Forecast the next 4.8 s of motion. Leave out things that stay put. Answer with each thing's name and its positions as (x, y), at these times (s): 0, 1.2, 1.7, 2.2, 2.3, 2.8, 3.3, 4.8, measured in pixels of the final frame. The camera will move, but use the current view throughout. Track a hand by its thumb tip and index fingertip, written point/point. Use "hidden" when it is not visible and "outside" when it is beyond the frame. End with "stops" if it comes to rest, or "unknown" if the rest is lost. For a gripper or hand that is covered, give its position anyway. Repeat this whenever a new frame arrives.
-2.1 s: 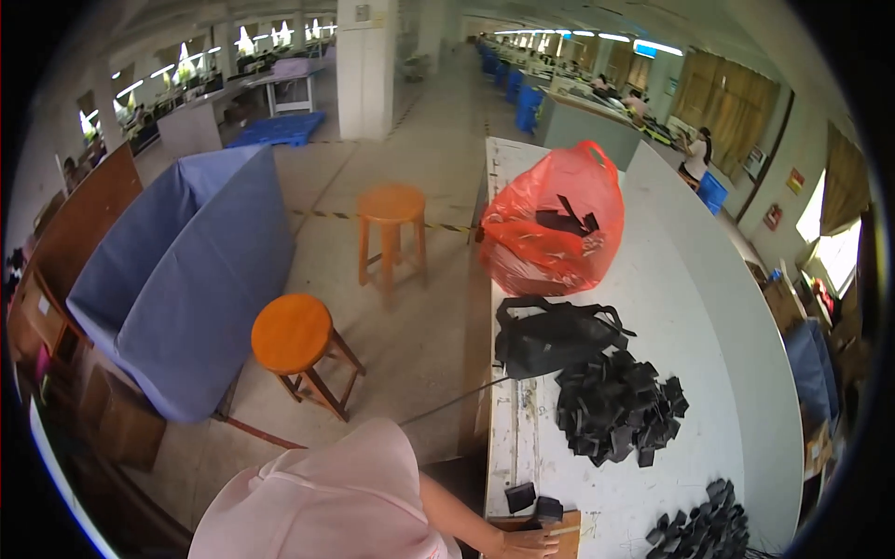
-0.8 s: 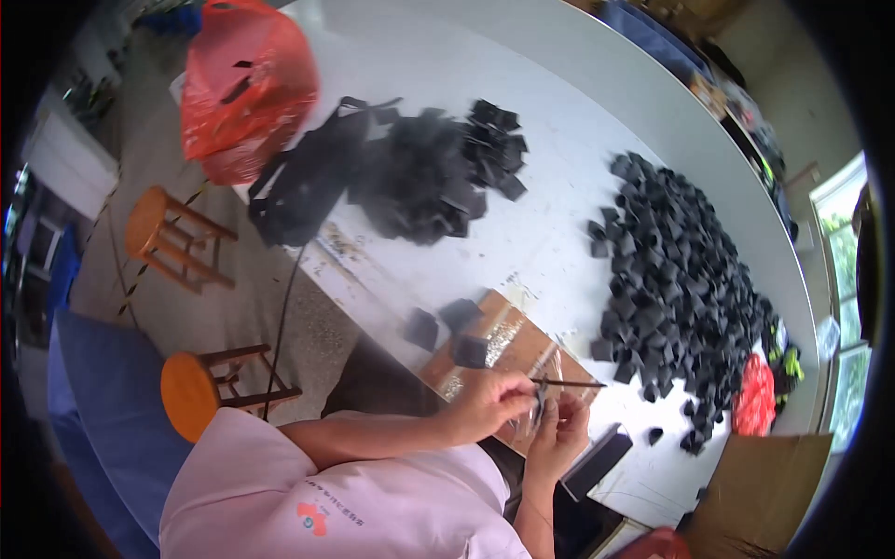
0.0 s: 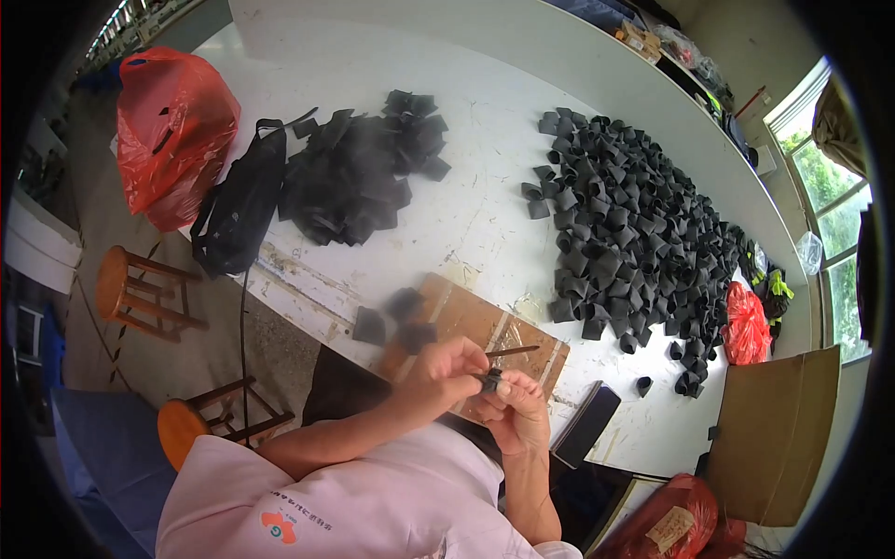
small black fabric sleeve: (489, 380) (509, 348) (500, 342) (498, 349) (502, 350) hidden hidden hidden
small black fabric sleeve: (417, 335) hidden hidden hidden hidden (428, 331) (485, 383) (509, 386)
left hand: (485, 390)/(489, 374) (506, 341)/(518, 304) (476, 324)/(484, 327) (468, 331)/(476, 334) (471, 332)/(478, 335) (429, 358)/(426, 343) (475, 394)/(476, 384) (491, 385)/(497, 379)
right hand: (503, 381)/(501, 384) (526, 342)/(516, 345) (512, 354)/(523, 342) (506, 354)/(514, 350) (511, 355)/(518, 354) (511, 377)/(491, 389) (498, 379)/(489, 376) (526, 382)/(504, 372)

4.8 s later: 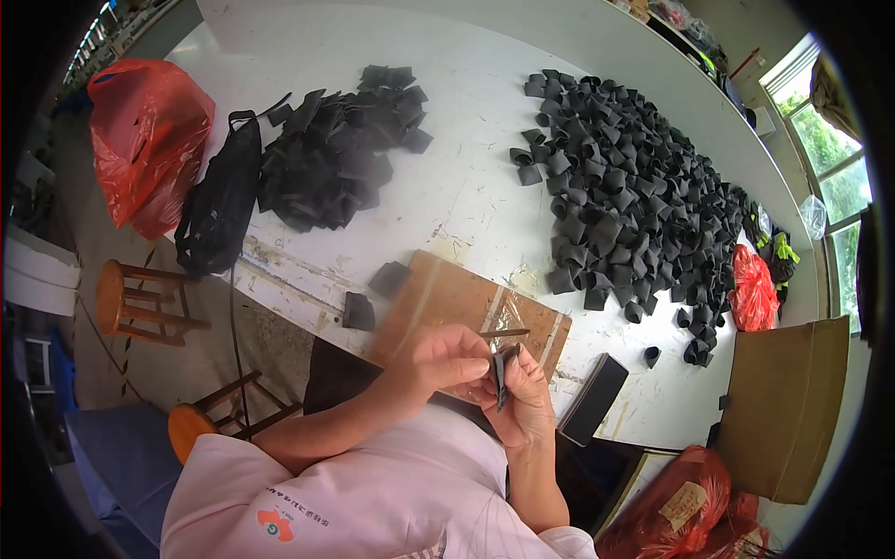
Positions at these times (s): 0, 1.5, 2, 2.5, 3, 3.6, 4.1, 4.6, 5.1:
small black fabric sleeve: (502, 372) (495, 334) (505, 339) (505, 338) (531, 334) hidden hidden hidden hidden
small black fabric sleeve: (390, 279) (390, 279) (390, 279) (390, 279) (390, 279) (399, 269) (401, 279) (484, 369) (484, 375)
left hand: (484, 369)/(491, 362) (475, 323)/(491, 304) (509, 341)/(513, 323) (479, 333)/(483, 324) (519, 337)/(524, 327) (393, 287)/(390, 287) (395, 265)/(394, 266) (476, 394)/(471, 386) (475, 370)/(478, 372)
right hand: (523, 365)/(499, 354) (525, 313)/(501, 324) (482, 358)/(517, 326) (520, 348)/(523, 333) (523, 338)/(531, 340) (470, 368)/(468, 372) (440, 376)/(445, 372) (487, 364)/(484, 352) (500, 359)/(483, 357)

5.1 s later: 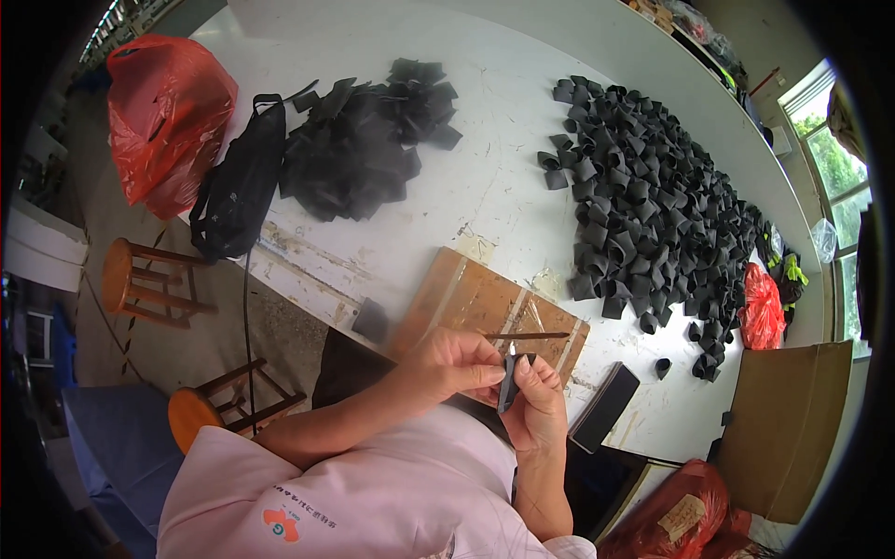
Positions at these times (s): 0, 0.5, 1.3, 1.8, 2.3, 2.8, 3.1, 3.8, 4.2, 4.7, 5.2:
small black fabric sleeve: (512, 379) (514, 381) (508, 349) (511, 358) (527, 371) (529, 344) (552, 352) (530, 330) (533, 334) (539, 336) (529, 333)
left hand: (503, 373)/(505, 376) (503, 372)/(506, 368) (493, 346)/(500, 336) (503, 358)/(509, 338) (507, 360)/(514, 355) (511, 337)/(523, 316) (548, 349)/(562, 336) (508, 309)/(514, 310) (529, 338)/(536, 326) (538, 343)/(536, 329) (519, 336)/(511, 333)
right hand: (527, 363)/(510, 361) (526, 358)/(510, 366) (507, 361)/(510, 353) (524, 361)/(527, 357) (552, 362)/(539, 376) (552, 331)/(533, 341) (529, 362)/(566, 331) (538, 345)/(545, 335) stops

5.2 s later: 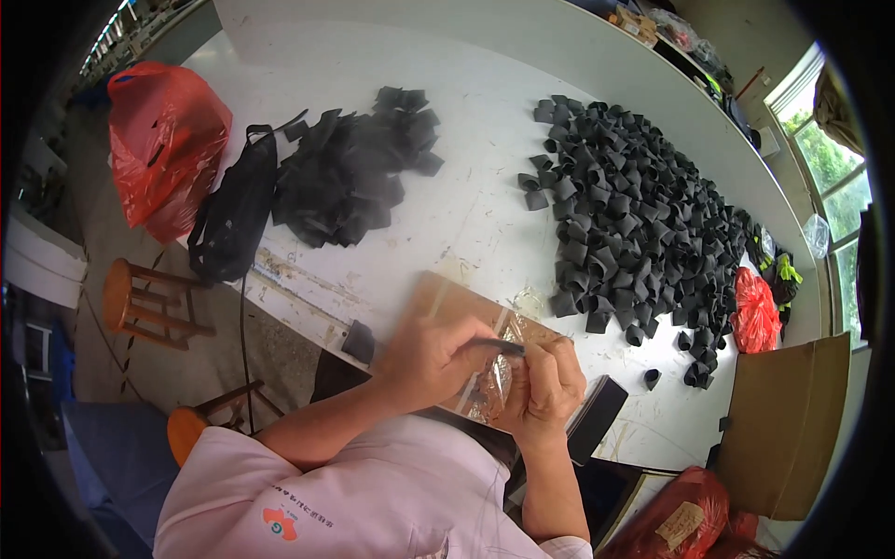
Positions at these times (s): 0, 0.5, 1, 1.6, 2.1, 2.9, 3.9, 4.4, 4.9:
small black fabric sleeve: (358, 341) (369, 348) (461, 377) (487, 390) (483, 360) (501, 355) (496, 346) (494, 342) (515, 351)
left hand: (493, 350)/(486, 347) (360, 342)/(357, 329) (456, 375)/(475, 366) (475, 394)/(480, 384) (475, 372)/(475, 371) (478, 335)/(496, 326) (517, 348)/(526, 338) (470, 317)/(479, 320) (512, 354)/(522, 338)
right hand: (512, 355)/(519, 347) (497, 379)/(491, 383) (445, 419)/(445, 391) (502, 378)/(490, 376) (489, 378)/(493, 373) (525, 338)/(508, 349) (520, 344)/(514, 345) (509, 365)/(519, 337) (501, 367)/(515, 339)

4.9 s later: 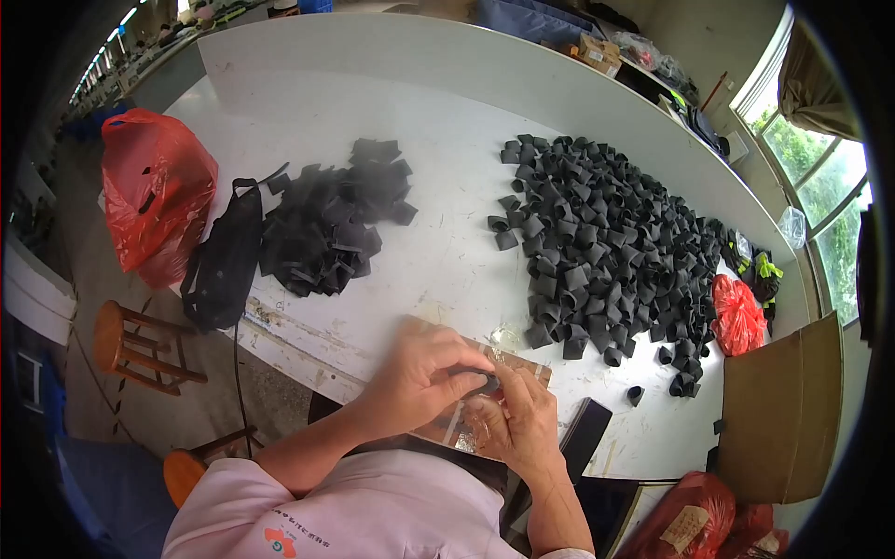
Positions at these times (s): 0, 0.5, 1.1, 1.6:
small black fabric sleeve: (488, 382) (481, 380) (495, 377) (514, 298)
left hand: (483, 384)/(491, 369) (474, 376)/(474, 371) (452, 364)/(453, 348) (332, 295)/(315, 270)
right hand: (476, 397)/(487, 370) (478, 388)/(482, 373) (501, 382)/(499, 371) (510, 368)/(511, 368)

